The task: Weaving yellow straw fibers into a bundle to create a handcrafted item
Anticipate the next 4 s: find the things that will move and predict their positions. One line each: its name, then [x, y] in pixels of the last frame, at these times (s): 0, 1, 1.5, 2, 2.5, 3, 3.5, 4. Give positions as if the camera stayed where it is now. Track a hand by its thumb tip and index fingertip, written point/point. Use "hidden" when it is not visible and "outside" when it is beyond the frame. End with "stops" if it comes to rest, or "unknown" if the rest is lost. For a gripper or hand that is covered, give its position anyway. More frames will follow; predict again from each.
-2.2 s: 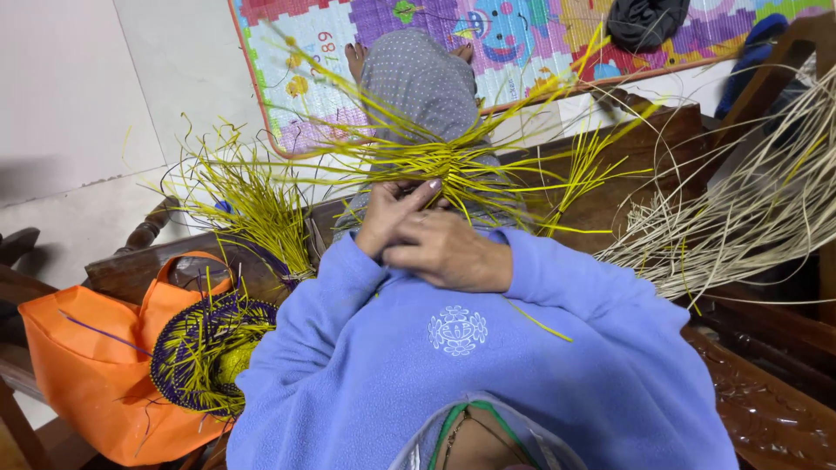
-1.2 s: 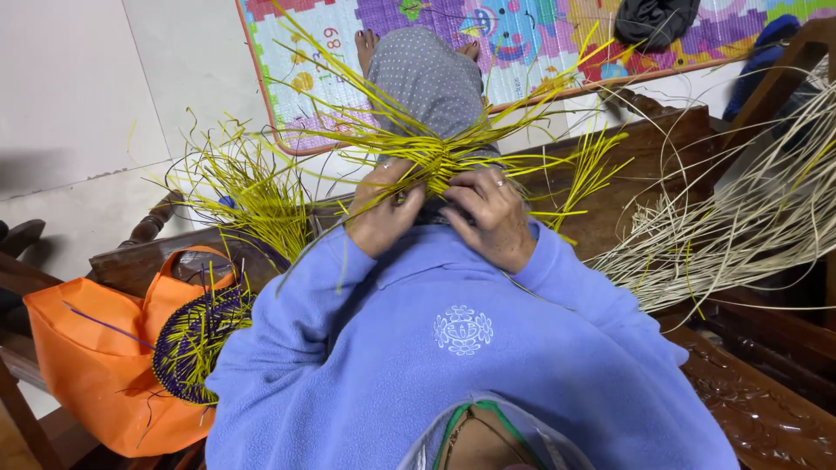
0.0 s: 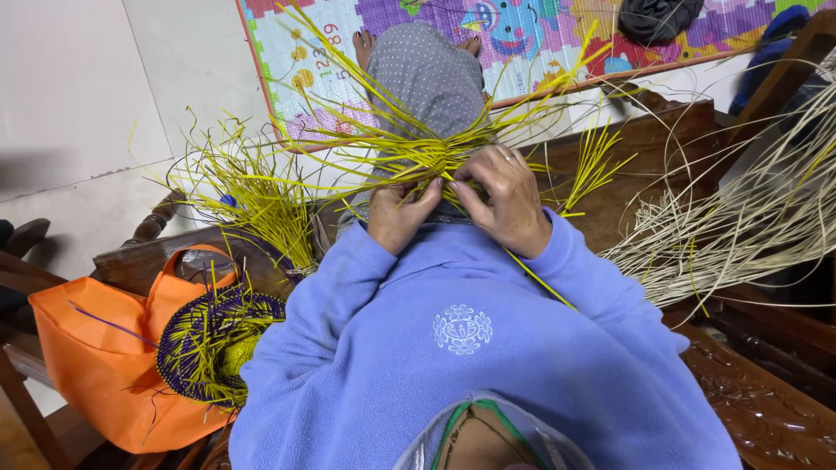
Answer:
left hand: [449, 176]/[444, 173] [448, 170]/[442, 166] [438, 174]/[421, 190] [434, 198]/[427, 204] [441, 172]/[443, 180] [437, 177]/[435, 173] [447, 176]/[447, 173] [448, 183]/[442, 185]
right hand: [452, 181]/[458, 179] [451, 190]/[458, 188] [455, 186]/[457, 177] [443, 189]/[436, 185] [447, 202]/[451, 203] [459, 205]/[460, 203] [451, 195]/[454, 192] [454, 175]/[451, 172]

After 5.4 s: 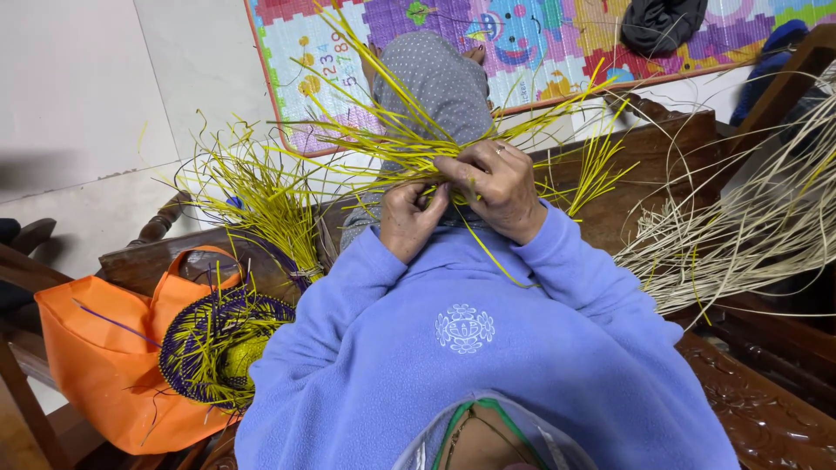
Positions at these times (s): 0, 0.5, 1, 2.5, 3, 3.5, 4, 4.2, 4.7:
partly woven yellow straw piece: [444, 159] [445, 159] [450, 162] [449, 160] [448, 163] [438, 161] [419, 163] [414, 162] [414, 154]
left hand: [450, 185]/[431, 207] [443, 178]/[442, 183] [445, 180]/[439, 176] [445, 177]/[444, 176] [448, 180]/[444, 179] [431, 177]/[426, 176] [426, 178]/[423, 180] [423, 174]/[420, 174] [418, 173]/[416, 171]
right hand: [451, 173]/[436, 167] [459, 174]/[457, 168] [449, 206]/[447, 205] [459, 198]/[462, 190] [455, 169]/[471, 154] [451, 188]/[451, 183] [439, 182]/[440, 180] [433, 192]/[434, 184] [425, 183]/[428, 180]

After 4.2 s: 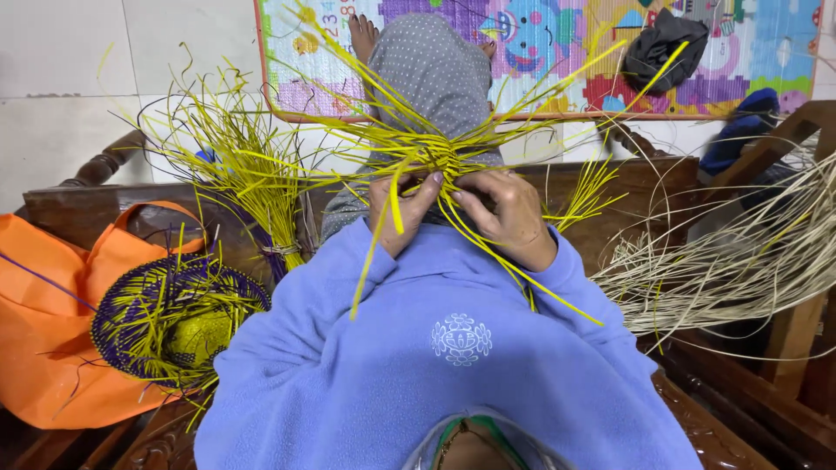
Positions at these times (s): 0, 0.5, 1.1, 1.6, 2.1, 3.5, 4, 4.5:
partly woven yellow straw piece: [440, 158] [444, 151] [446, 151] [435, 145] [441, 147] [446, 151] [448, 155] [463, 172]
left hand: [447, 173]/[443, 172] [444, 171]/[442, 169] [451, 171]/[442, 161] [442, 171]/[433, 162] [440, 172]/[440, 163] [426, 174]/[437, 165] [440, 186]/[444, 181] [444, 188]/[448, 182]
right hand: [455, 194]/[456, 186] [451, 184]/[454, 182] [447, 225]/[445, 221] [447, 170]/[436, 160] [450, 175]/[446, 167] [460, 190]/[452, 176] [454, 185]/[449, 177] [520, 163]/[519, 169]

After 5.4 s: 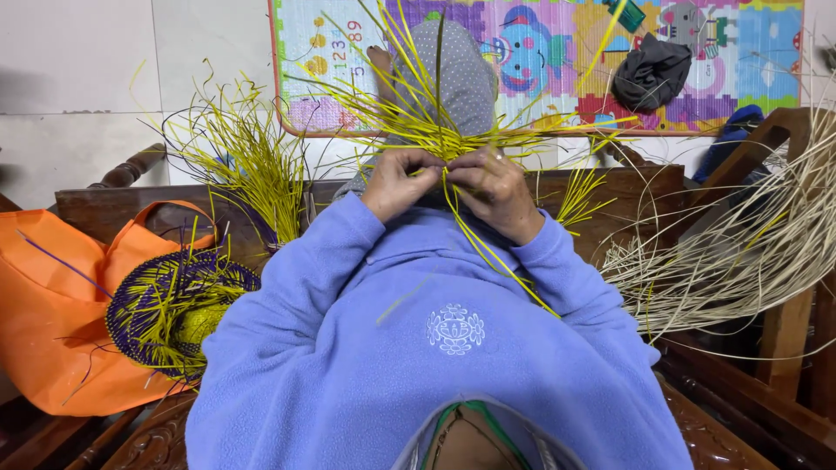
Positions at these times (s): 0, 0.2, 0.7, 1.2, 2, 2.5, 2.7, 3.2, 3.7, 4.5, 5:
left hand: [437, 170]/[444, 165] [442, 168]/[447, 165] [440, 169]/[439, 167] [446, 177]/[445, 173] [446, 173]/[444, 172] [440, 170]/[437, 166] [447, 173]/[436, 174] [444, 176]/[438, 170] [441, 167]/[430, 166] [424, 174]/[423, 172] [432, 174]/[430, 180]
right hand: [449, 185]/[445, 179] [451, 184]/[446, 184] [449, 156]/[450, 150] [448, 167]/[447, 154] [452, 192]/[449, 187] [450, 162]/[453, 158] [452, 188]/[452, 183] [453, 171]/[444, 162] [478, 163]/[473, 158] [453, 177]/[462, 166] [452, 185]/[468, 170]

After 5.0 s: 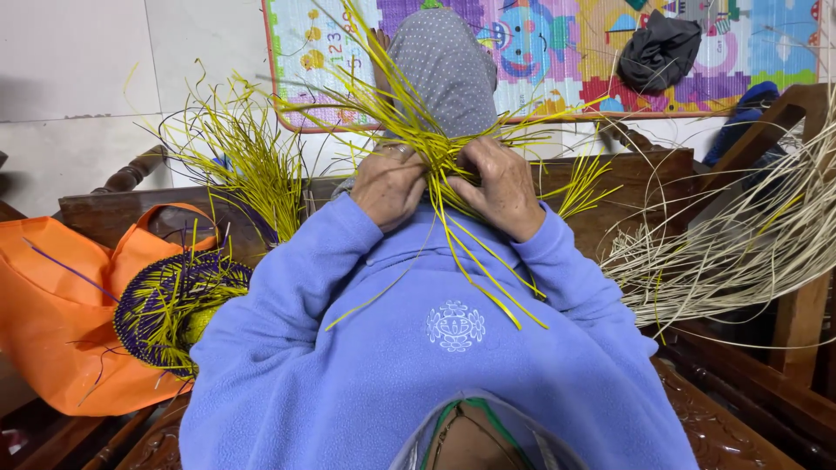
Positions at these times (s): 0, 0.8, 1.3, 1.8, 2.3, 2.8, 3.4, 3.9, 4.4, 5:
right hand: [446, 180]/[462, 165] [435, 183]/[429, 180] [436, 185]/[435, 168] [439, 178]/[440, 175] [432, 157]/[425, 160] [437, 166]/[435, 159] [446, 184]/[443, 185] [433, 164]/[435, 156] [442, 173]/[435, 164] [440, 173]/[435, 164]

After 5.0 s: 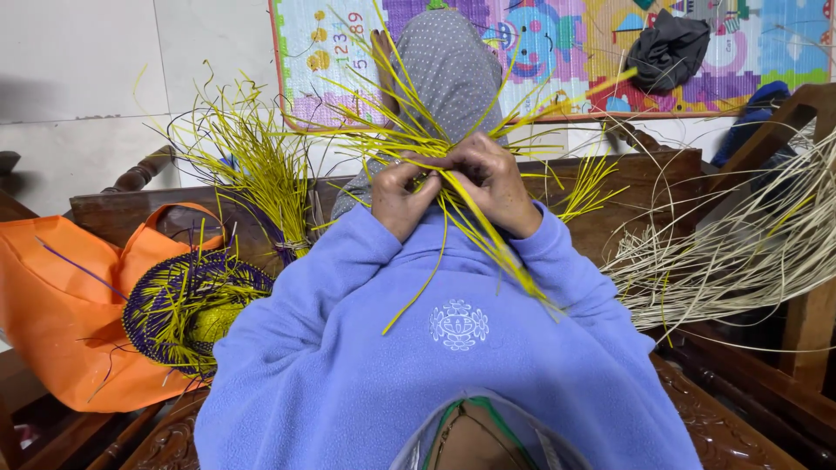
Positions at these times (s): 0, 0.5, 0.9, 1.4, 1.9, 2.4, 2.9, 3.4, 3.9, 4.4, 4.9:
right hand: [445, 174]/[440, 164] [412, 227]/[399, 223] [429, 210]/[424, 198] [451, 175]/[459, 168] [446, 181]/[445, 166] [437, 174]/[437, 169] [445, 195]/[441, 192] [438, 175]/[435, 162] [449, 196]/[442, 197] [436, 145]/[429, 140] [446, 175]/[439, 164]

